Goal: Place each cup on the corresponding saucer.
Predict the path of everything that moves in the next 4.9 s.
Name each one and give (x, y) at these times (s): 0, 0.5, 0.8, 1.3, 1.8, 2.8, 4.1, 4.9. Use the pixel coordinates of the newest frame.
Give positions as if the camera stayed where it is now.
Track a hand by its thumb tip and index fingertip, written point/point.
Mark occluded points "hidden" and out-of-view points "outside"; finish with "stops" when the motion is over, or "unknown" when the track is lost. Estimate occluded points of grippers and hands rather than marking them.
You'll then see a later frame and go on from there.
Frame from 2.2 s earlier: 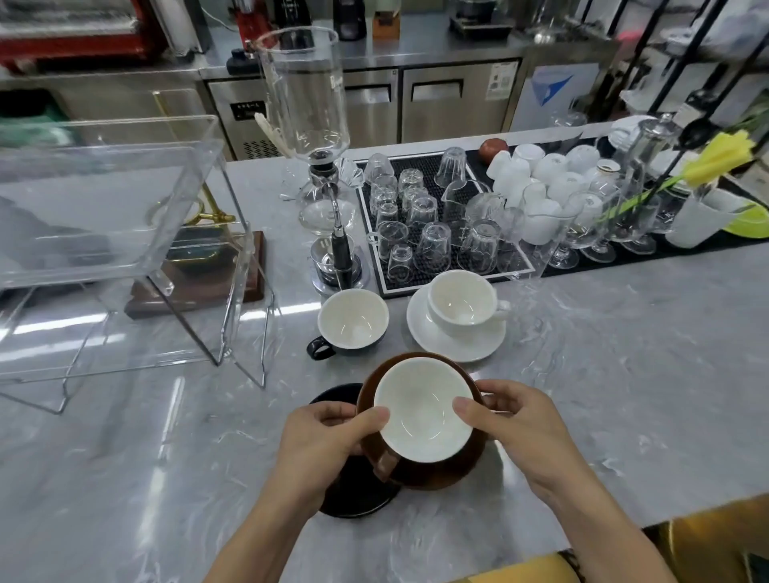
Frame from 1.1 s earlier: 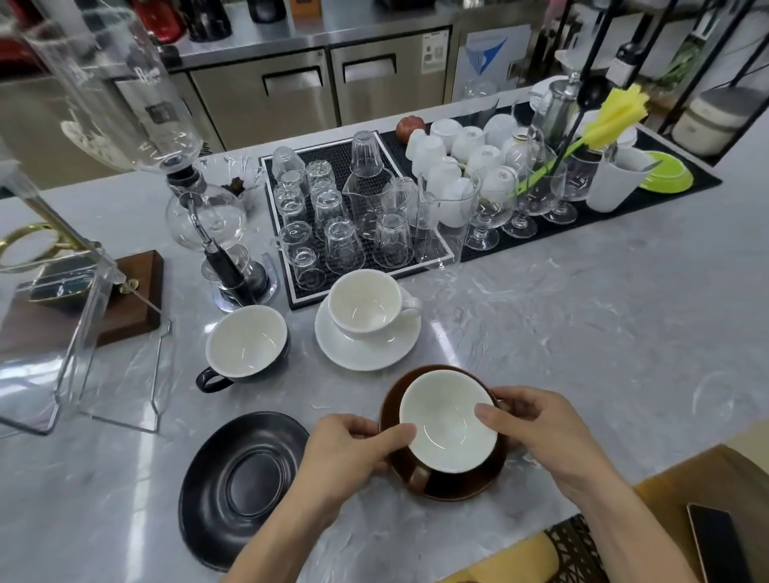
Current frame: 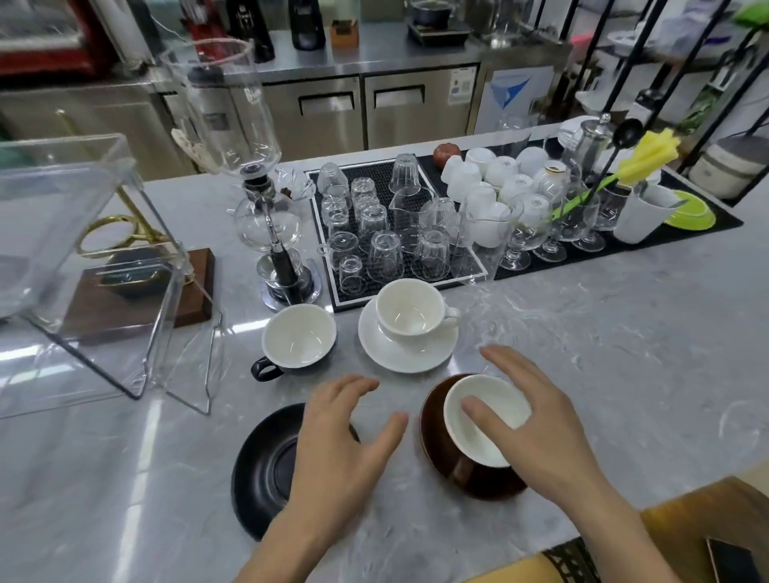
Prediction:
black cup: (298, 339) (298, 339) (298, 339) (298, 339) (297, 337) (284, 368) (291, 455) (292, 460)
left hand: (407, 416)/(383, 384) (312, 419)/(289, 370) (277, 399)/(251, 356) (259, 370)/(255, 351) (260, 366)/(272, 360) (232, 411)/(249, 399) (217, 499)/(234, 482) (231, 499)/(245, 487)
right hand: (464, 401)/(476, 348) (325, 424)/(342, 340) (303, 407)/(325, 330) (289, 376)/(311, 301) (282, 371)/(316, 298) (269, 416)/(298, 326) (338, 474)/(317, 420) (337, 478)/(318, 428)

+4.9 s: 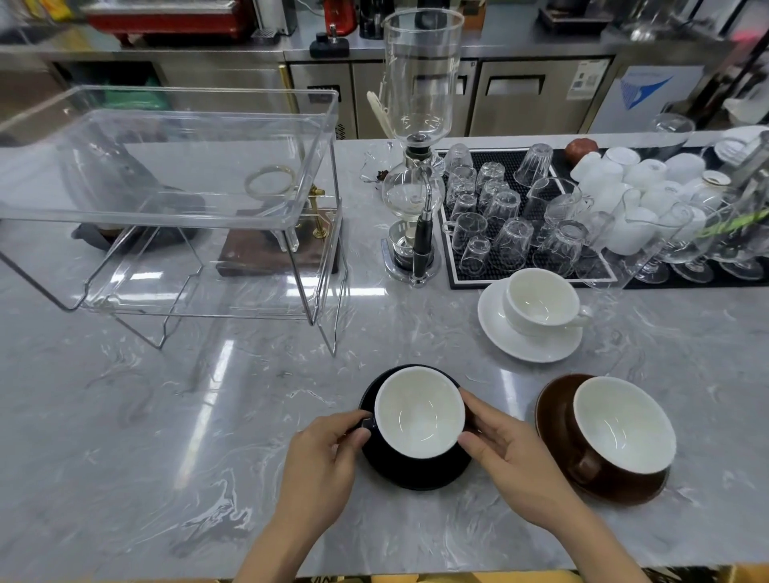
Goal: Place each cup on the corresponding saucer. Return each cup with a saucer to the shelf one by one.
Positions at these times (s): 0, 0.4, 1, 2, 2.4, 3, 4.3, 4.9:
black cup: (419, 412) (419, 412) (419, 412) (369, 412) (293, 432) (87, 447) outside outside
black saucer: (418, 432) (418, 432) (417, 430) (372, 422) (304, 437) (128, 432) outside (47, 89)
left hand: (362, 432)/(384, 423) (369, 418)/(354, 401) (389, 428)/(366, 414) (333, 443)/(316, 422) (249, 473)/(235, 451) outside/(2, 477) outside outside
right hand: (461, 439)/(451, 390) (474, 412)/(474, 386) (457, 412)/(466, 394) (409, 409)/(414, 393) (334, 425)/(341, 401) (150, 444)/(177, 387) outside (46, 9)/(138, 45)

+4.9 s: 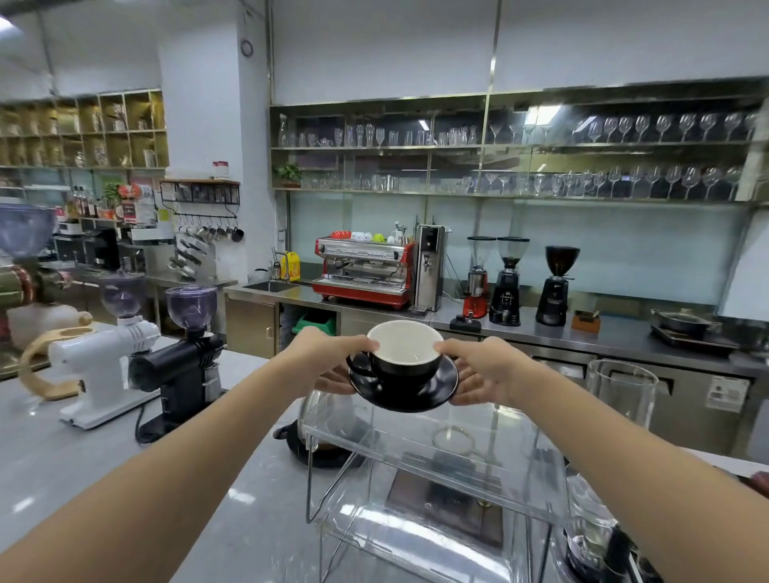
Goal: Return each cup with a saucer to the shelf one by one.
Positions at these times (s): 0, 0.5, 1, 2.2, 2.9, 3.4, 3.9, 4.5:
black cup: (404, 352) (401, 373) (400, 375) (406, 375) stops
black saucer: (404, 381) (401, 399) stops
left hand: (379, 348)/(358, 361) (378, 360)/(353, 364) (377, 368)/(355, 370) (424, 342)/(411, 335) (662, 442)/(637, 399) outside outside outside
right hand: (430, 351)/(449, 364) (428, 367)/(447, 382) (424, 369)/(441, 381) (460, 360)/(473, 345) (687, 452)/(690, 408) outside outside outside

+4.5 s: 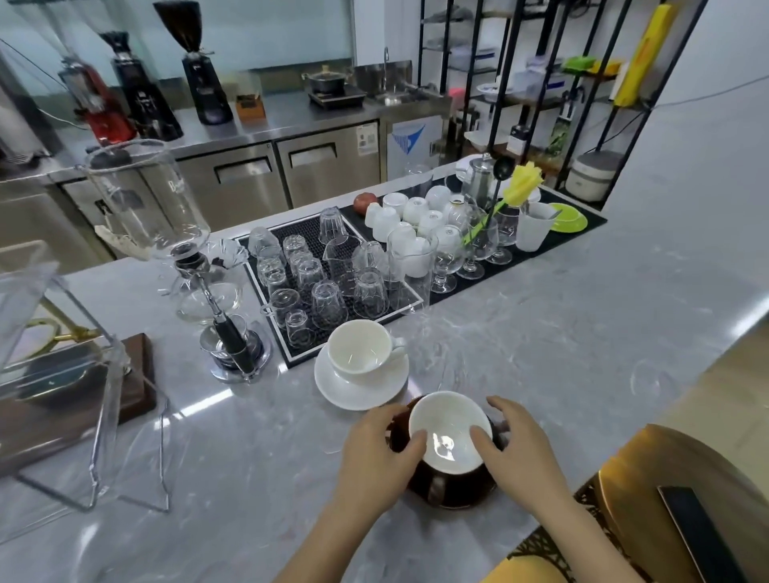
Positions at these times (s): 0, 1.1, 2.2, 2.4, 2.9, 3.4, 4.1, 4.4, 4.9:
brown cup: (449, 436) (429, 456) outside outside outside outside outside outside outside
brown saucer: (446, 458) (428, 477) outside outside outside outside outside outside outside
left hand: (427, 436)/(421, 410) (402, 466)/(379, 467) outside outside outside outside outside outside outside
right hand: (472, 427)/(485, 395) (455, 451)/(466, 452) (71, 325)/(95, 279) outside outside outside outside outside/(14, 291) outside

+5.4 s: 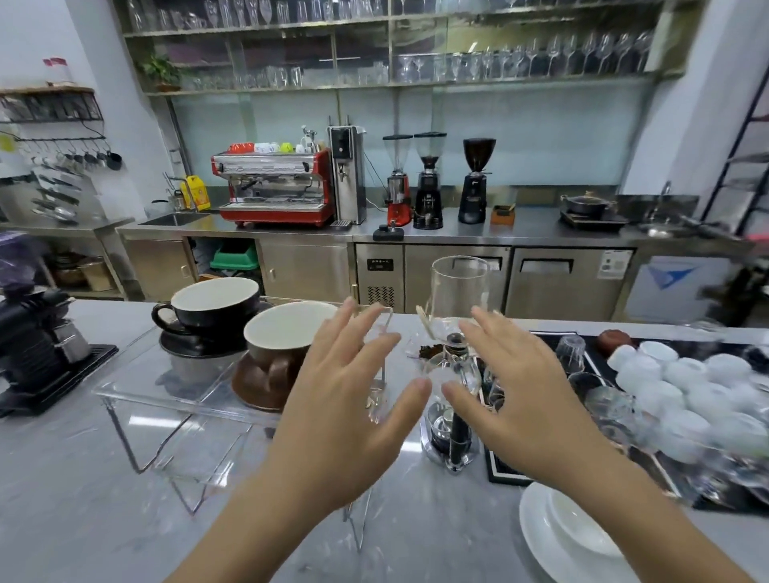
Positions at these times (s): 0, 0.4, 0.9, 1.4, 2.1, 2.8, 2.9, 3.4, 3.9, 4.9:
white cup: (585, 523) (585, 523) (585, 523) (585, 523) (586, 520) (583, 533) (581, 538) (545, 568) outside outside
white saucer: (570, 539) (570, 539) (570, 539) (570, 539) (584, 553) (583, 566) (580, 571) outside outside outside
left hand: (428, 381)/(405, 334) (530, 450)/(501, 371) (595, 529)/(549, 453) (581, 520)/(550, 473) (569, 525)/(552, 529) (564, 544)/(547, 554) (561, 549)/(541, 559) outside outside outside
right hand: (445, 381)/(455, 313) (544, 451)/(550, 371) (622, 537)/(624, 468) (633, 547)/(645, 506) (617, 532)/(626, 551) (619, 553)/(631, 571) (617, 559)/(629, 575) outside outside outside

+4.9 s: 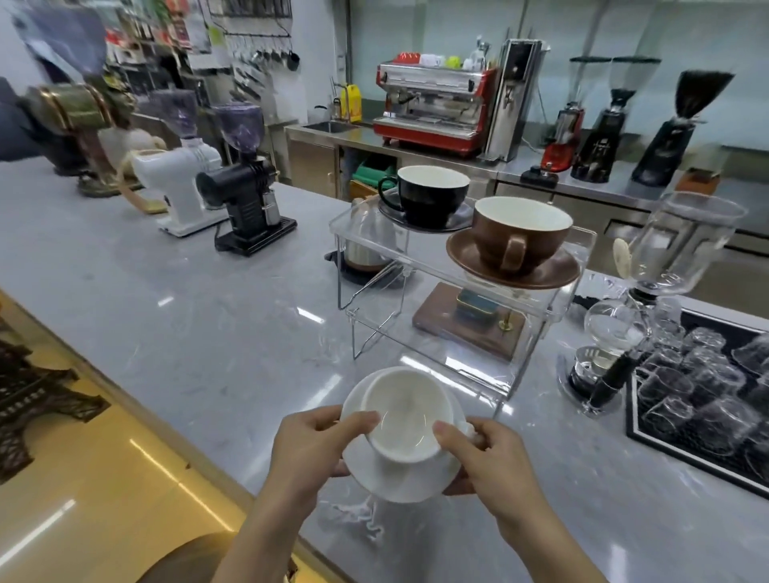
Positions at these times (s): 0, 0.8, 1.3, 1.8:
white cup: (407, 415) (406, 303) (434, 280) (441, 284)
white saucer: (404, 442) (401, 329) (427, 305) (436, 307)
left hand: (376, 422)/(375, 422) (385, 293)/(365, 295) (417, 267)/(408, 291) (427, 269)/(412, 296)
right hand: (434, 428)/(443, 432) (432, 309)/(435, 322) (459, 276)/(472, 289) (472, 303)/(472, 309)

